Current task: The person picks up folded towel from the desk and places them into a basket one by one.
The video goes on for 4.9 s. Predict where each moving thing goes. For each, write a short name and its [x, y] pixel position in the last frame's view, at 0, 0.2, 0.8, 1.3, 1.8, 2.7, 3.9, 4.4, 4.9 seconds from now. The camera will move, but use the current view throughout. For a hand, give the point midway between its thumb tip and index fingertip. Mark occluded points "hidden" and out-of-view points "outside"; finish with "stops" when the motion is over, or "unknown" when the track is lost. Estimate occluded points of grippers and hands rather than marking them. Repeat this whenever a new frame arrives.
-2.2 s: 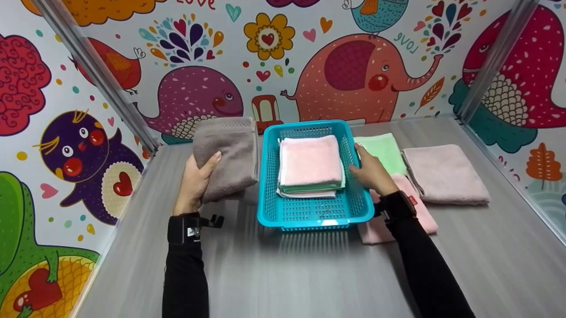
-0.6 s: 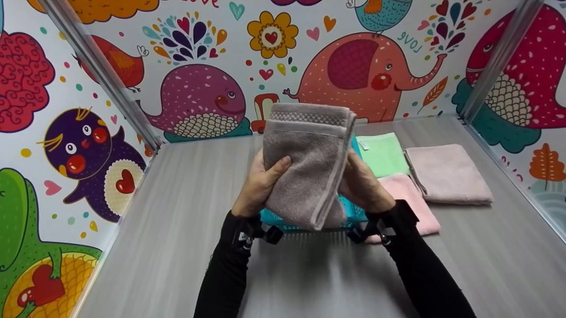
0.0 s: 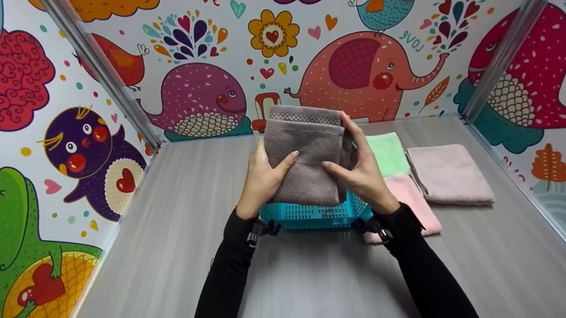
gray-brown folded towel: [307, 155] [308, 156] [314, 126] [311, 146] [310, 151] stops
left hand: [285, 146] [284, 147] [297, 129] [299, 147] [300, 153] [300, 155] [300, 153] [292, 154] [276, 159]
right hand: [334, 142] [333, 142] [328, 121] [325, 141] [326, 149] [324, 155] [323, 154] [323, 154] [325, 147]

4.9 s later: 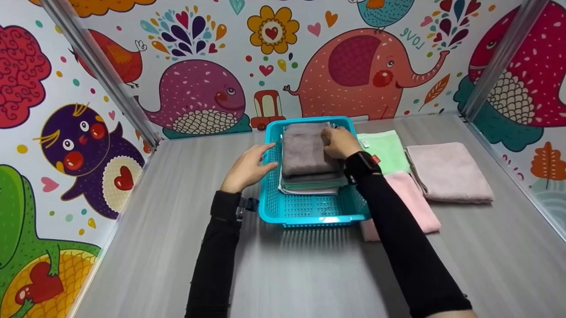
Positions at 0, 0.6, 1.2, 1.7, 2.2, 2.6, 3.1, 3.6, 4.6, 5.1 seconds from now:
bright pink folded towel: [408, 201] [408, 201] [408, 201] [408, 201] [395, 208] [394, 207] [394, 205] [402, 195] [396, 154] [327, 167]
left hand: [276, 157] [268, 170] [267, 170] [268, 171] [268, 171] [268, 171] [268, 171] [267, 171] [282, 163] [309, 175]
right hand: [324, 145] [361, 129] [402, 187] [407, 200] [404, 204] [400, 202] [398, 201] [399, 179] [398, 137] [345, 154]

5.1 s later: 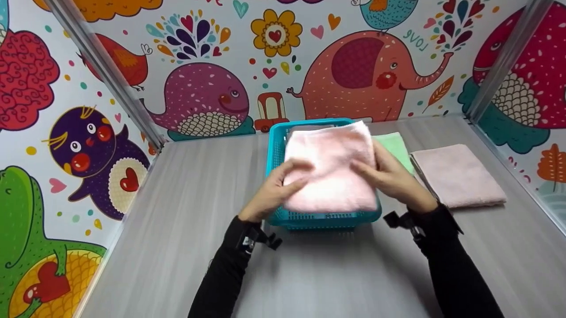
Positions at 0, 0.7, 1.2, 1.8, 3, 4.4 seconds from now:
bright pink folded towel: [330, 169] [320, 193] [321, 198] stops
light green folded towel: [394, 150] [394, 150] [394, 150] [394, 150] [394, 150] [390, 161]
left hand: [312, 177] [303, 209] [300, 214] [309, 218] [276, 171] [272, 171]
right hand: [348, 156] [340, 204] [338, 207] [342, 211] [362, 168] [373, 184]

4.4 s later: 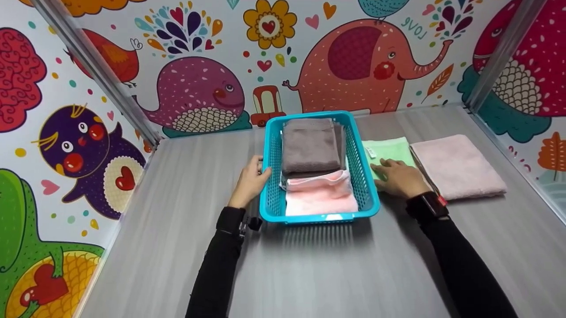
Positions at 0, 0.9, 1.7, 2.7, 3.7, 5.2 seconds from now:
light green folded towel: [388, 156] [398, 202] [403, 212] [414, 204] [369, 177] [316, 188]
left hand: [269, 166] [268, 167] [269, 167] [269, 167] [317, 170] [297, 208]
right hand: [372, 177] [385, 222] [420, 208] [423, 183] [382, 172] [340, 205]

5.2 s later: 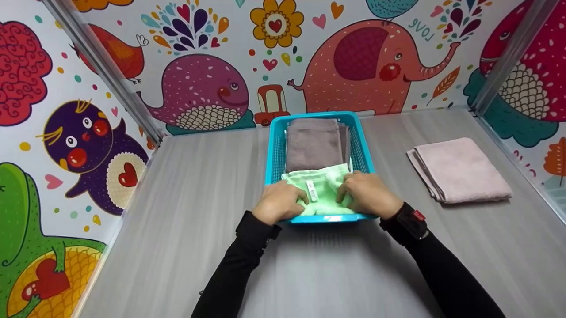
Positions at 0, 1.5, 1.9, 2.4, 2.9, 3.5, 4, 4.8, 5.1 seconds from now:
pale dusty pink folded towel: [460, 170] [460, 170] [460, 170] [460, 170] [447, 169] [430, 176] [406, 179] [423, 159] [435, 141]
left hand: [300, 208] [310, 201] [308, 198] [279, 162] [273, 164] stops
right hand: [344, 206] [337, 201] [337, 201] [380, 159] [465, 155] [449, 167] [418, 165] [430, 137] [451, 121]

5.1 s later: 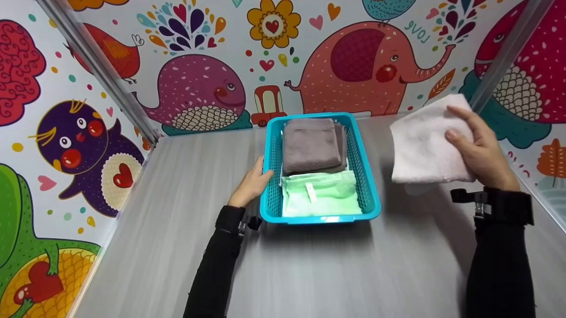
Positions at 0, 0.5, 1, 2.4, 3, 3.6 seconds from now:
pale dusty pink folded towel: [431, 142] [429, 144] [374, 166] [322, 185] stops
left hand: [270, 166] [269, 165] [292, 158] [306, 196] [304, 187] [312, 193]
right hand: [446, 123] [440, 122] [383, 148] [332, 187] stops

